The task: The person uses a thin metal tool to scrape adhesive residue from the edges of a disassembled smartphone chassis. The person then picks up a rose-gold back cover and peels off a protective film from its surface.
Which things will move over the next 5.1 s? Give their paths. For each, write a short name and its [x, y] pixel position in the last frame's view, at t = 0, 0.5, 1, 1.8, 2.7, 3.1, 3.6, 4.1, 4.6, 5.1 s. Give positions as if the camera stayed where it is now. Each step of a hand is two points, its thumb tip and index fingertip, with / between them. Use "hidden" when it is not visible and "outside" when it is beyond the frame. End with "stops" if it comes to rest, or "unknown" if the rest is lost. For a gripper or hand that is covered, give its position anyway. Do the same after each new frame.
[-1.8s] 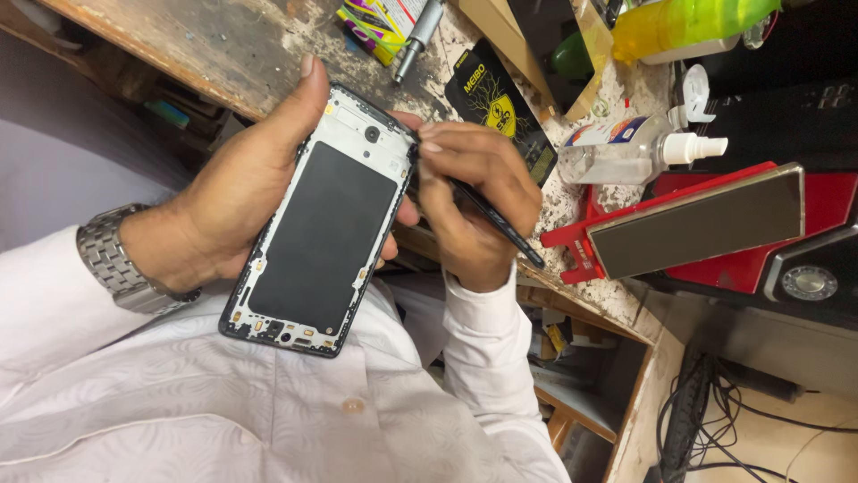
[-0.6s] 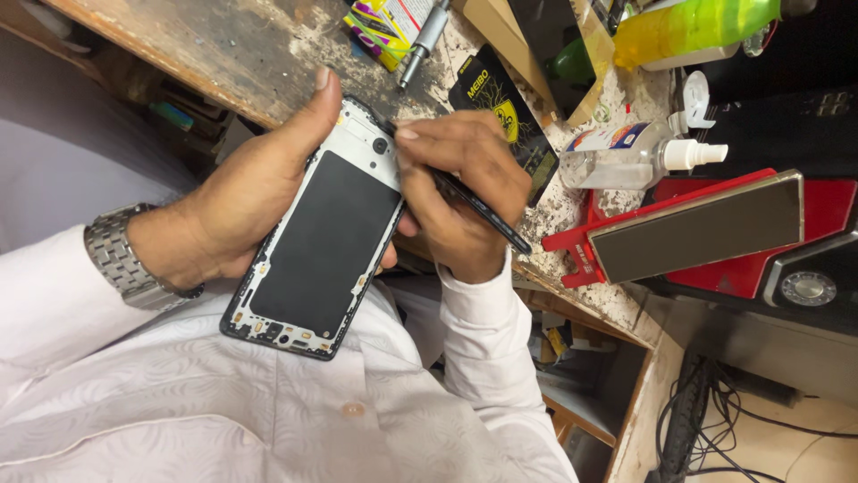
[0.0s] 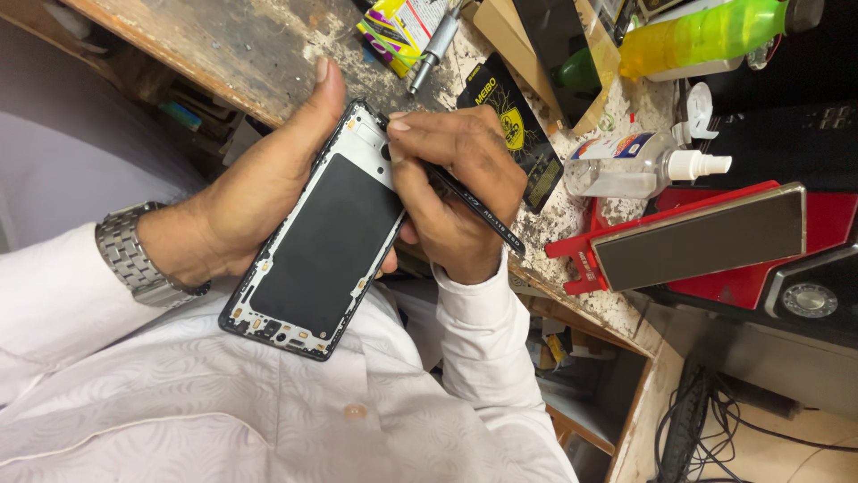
disassembled smartphone chassis: [322, 233] [319, 232] [334, 229] [417, 208] [442, 165] [451, 167] [549, 69] [585, 145] [556, 146] [565, 141]
black metal tweezers: [463, 195] [465, 186] [438, 149] [542, 128] [628, 179] [613, 174] [511, 229] hidden hidden hidden
left hand: [329, 68]/[411, 189] [323, 59]/[415, 186] [336, 58]/[424, 177] [472, 48]/[494, 189] outside/[562, 82] outside/[563, 80] outside outside outside outside
right hand: [393, 145]/[402, 137] [401, 147]/[406, 138] [392, 103]/[392, 80] [523, 120]/[549, 108] [593, 130]/[615, 120] [583, 130]/[603, 122] [406, 196]/[529, 151] [605, 236]/[532, 158] [590, 236]/[519, 162] [593, 239]/[510, 157]

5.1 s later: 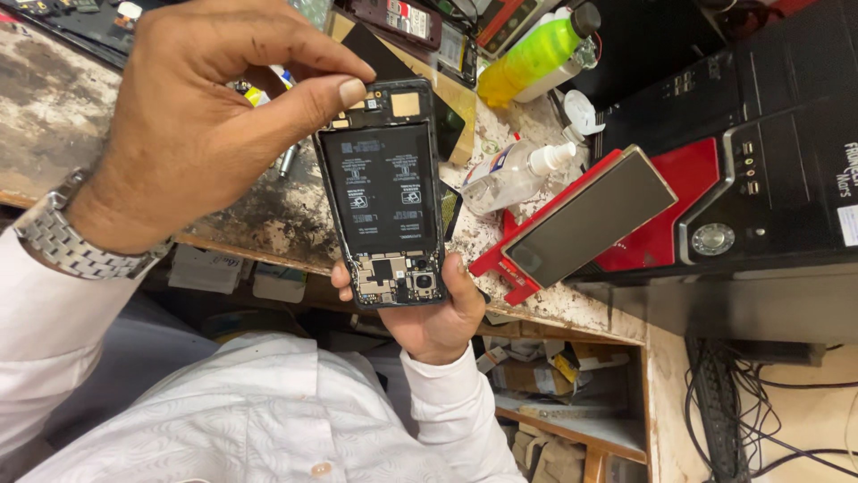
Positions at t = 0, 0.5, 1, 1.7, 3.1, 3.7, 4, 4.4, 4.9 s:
disassembled smartphone chassis: [385, 195] [376, 186] [366, 176] [377, 198] [372, 165] [369, 208] [374, 168] [306, 237] [289, 250]
black metal tweezers: hidden hidden [477, 289] [474, 284] [485, 275] [468, 276] [487, 277] [456, 285] [434, 282]
left hand: [345, 87]/[352, 72] [311, 93]/[317, 88] [360, 182]/[363, 140] [363, 176]/[360, 163] [337, 142]/[303, 158] [368, 190]/[363, 172] [292, 144]/[290, 175] [265, 183]/[343, 268] [276, 184]/[351, 239]
right hand: [464, 254]/[379, 216] [455, 241]/[365, 230] [444, 242]/[377, 201] [433, 247]/[373, 203] [443, 230]/[388, 181] [426, 220]/[381, 198] [447, 228]/[394, 186] [380, 320]/[419, 269] [360, 325]/[393, 262]

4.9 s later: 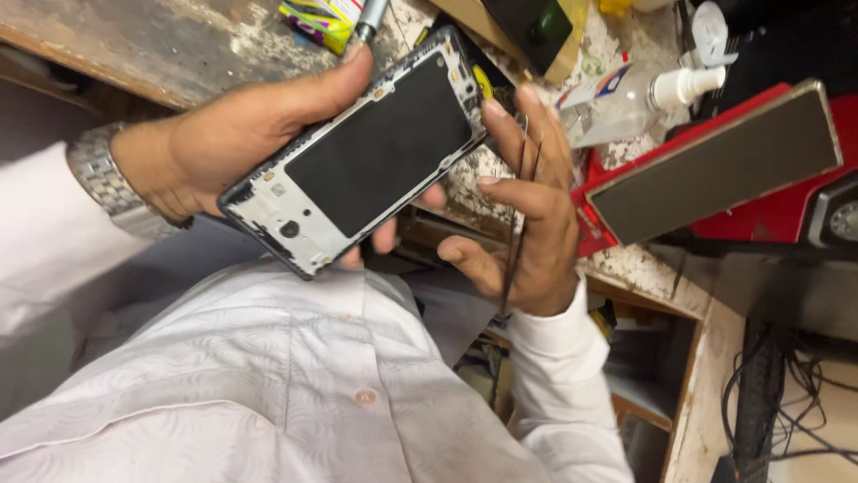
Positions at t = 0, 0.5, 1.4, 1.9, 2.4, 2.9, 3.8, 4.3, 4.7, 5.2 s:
disassembled smartphone chassis: [355, 150] [382, 126] [367, 88] [372, 100] [377, 106] [370, 76] [350, 65] [355, 74] [358, 90] [358, 95]
black metal tweezers: [519, 221] [421, 280] [496, 200] [455, 267] [460, 265] [526, 249] [468, 213] [464, 197] [470, 190] [472, 172]
left hand: [350, 59]/[431, 150] [343, 23]/[420, 76] outside/[432, 53] outside/[437, 38] outside/[436, 31] [384, 103]/[416, 45] [386, 95]/[403, 59] [391, 108]/[407, 72] [390, 122]/[397, 86] [387, 126]/[397, 87]
right hand: [421, 255]/[474, 188] [336, 332]/[327, 188] [384, 317]/[390, 232] [388, 321]/[416, 232] [396, 311]/[436, 231] [544, 265]/[507, 181] [439, 162]/[455, 144] [438, 142]/[454, 122] [439, 125]/[456, 109] [442, 120]/[458, 103]

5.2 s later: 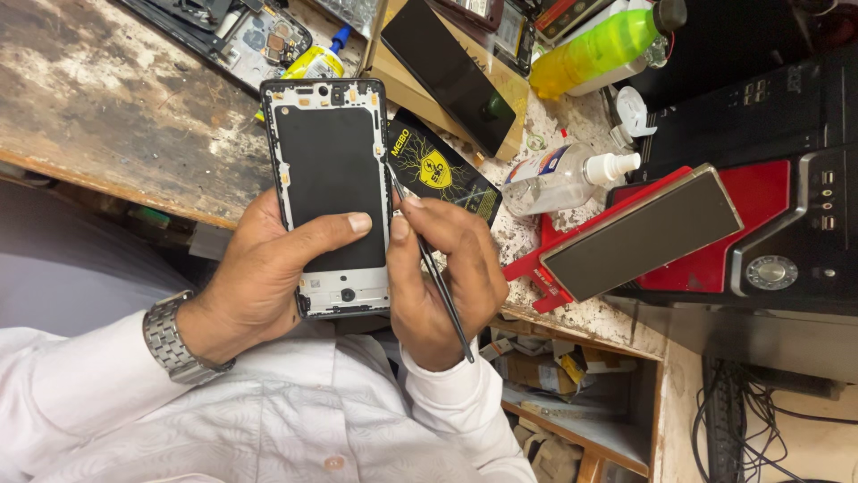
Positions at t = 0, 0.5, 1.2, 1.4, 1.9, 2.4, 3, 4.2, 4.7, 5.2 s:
disassembled smartphone chassis: [330, 199] [329, 193] [334, 194] [335, 196] [337, 196] [336, 200] [336, 200] [347, 206] stops
black metal tweezers: [430, 264] [432, 253] [429, 243] [430, 253] [429, 250] [428, 239] [425, 231] [475, 180] stops
left hand: [356, 223]/[364, 188] [355, 222]/[369, 191] [359, 225]/[371, 191] [360, 225]/[372, 194] [363, 225]/[374, 197] [363, 226]/[370, 190] [362, 228]/[370, 191] [370, 236]/[387, 197] [374, 238]/[389, 204] [377, 237]/[393, 206]
right hand: [402, 220]/[414, 208] [403, 202]/[419, 193] [404, 191]/[419, 183] [407, 199]/[421, 195] [408, 194]/[419, 189] [409, 180]/[423, 176] [410, 187]/[422, 181] [415, 160]/[436, 142] [415, 164]/[454, 148] [415, 167]/[451, 156]

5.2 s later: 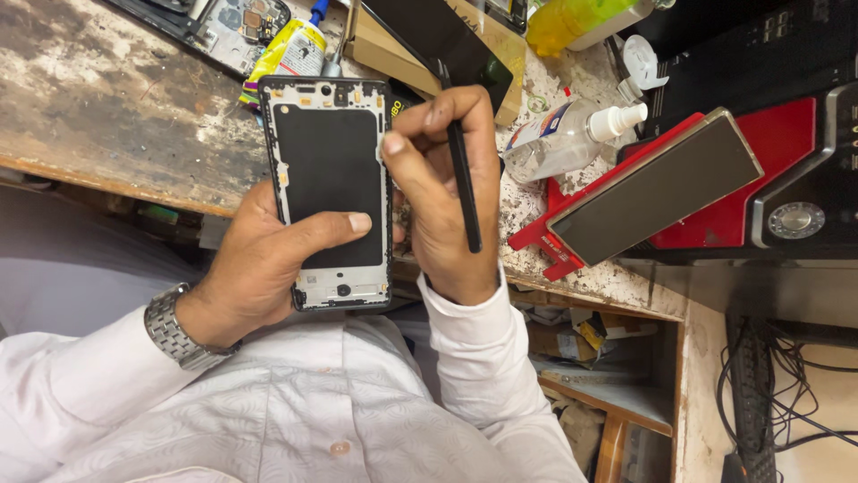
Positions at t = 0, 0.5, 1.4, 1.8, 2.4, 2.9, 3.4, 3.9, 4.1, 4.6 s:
disassembled smartphone chassis: [328, 193] [323, 191] [340, 196] [334, 190] [326, 189] [311, 173] [309, 167] [310, 170] [309, 170] [312, 181]
black metal tweezers: [460, 157] [469, 170] [468, 196] [481, 179] [480, 223] [441, 304] [419, 293] [412, 279] [412, 288] [403, 271]
left hand: [360, 223]/[376, 189] [349, 213]/[372, 175] [369, 224]/[384, 196] [364, 212]/[385, 185] [345, 205]/[369, 169] [338, 191]/[363, 162] [339, 190]/[356, 154] [345, 193]/[364, 160] [342, 194]/[356, 158] [346, 204]/[358, 176]
right hand: [392, 146]/[429, 131] [407, 142]/[438, 124] [442, 130]/[463, 148] [422, 137]/[453, 143] [458, 162]/[436, 151] [408, 263]/[426, 244] [390, 252]/[406, 244] [388, 232]/[403, 230] [384, 235]/[402, 236] [379, 218]/[394, 212]

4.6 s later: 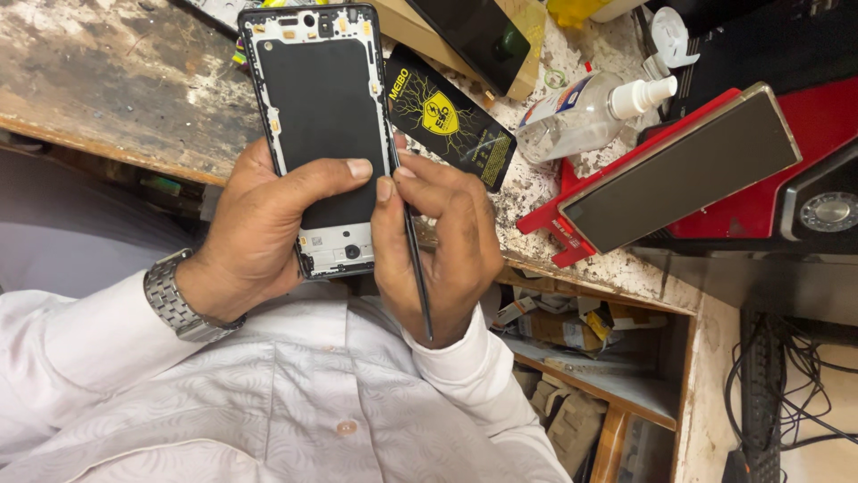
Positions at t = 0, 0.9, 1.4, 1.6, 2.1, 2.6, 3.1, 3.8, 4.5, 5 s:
black metal tweezers: [412, 241] [422, 298] [427, 279] [422, 271] [419, 270] [442, 297] [431, 299] [431, 303] [427, 304] [421, 280]
left hand: [354, 167]/[368, 139] [341, 144]/[360, 107] [343, 142]/[364, 107] [347, 145]/[365, 109] [352, 148]/[370, 112] [339, 140]/[360, 102] [342, 141]/[362, 107] [344, 141]/[362, 105] [344, 142]/[361, 105] [348, 147]/[365, 109]
right hand: [389, 183]/[405, 177] [397, 244]/[414, 246] [402, 230]/[422, 232] [400, 217]/[416, 219] [398, 219]/[418, 226] [420, 252]/[433, 255] [408, 243]/[423, 248] [412, 247]/[424, 252] [411, 243]/[424, 248] [404, 232]/[419, 236]

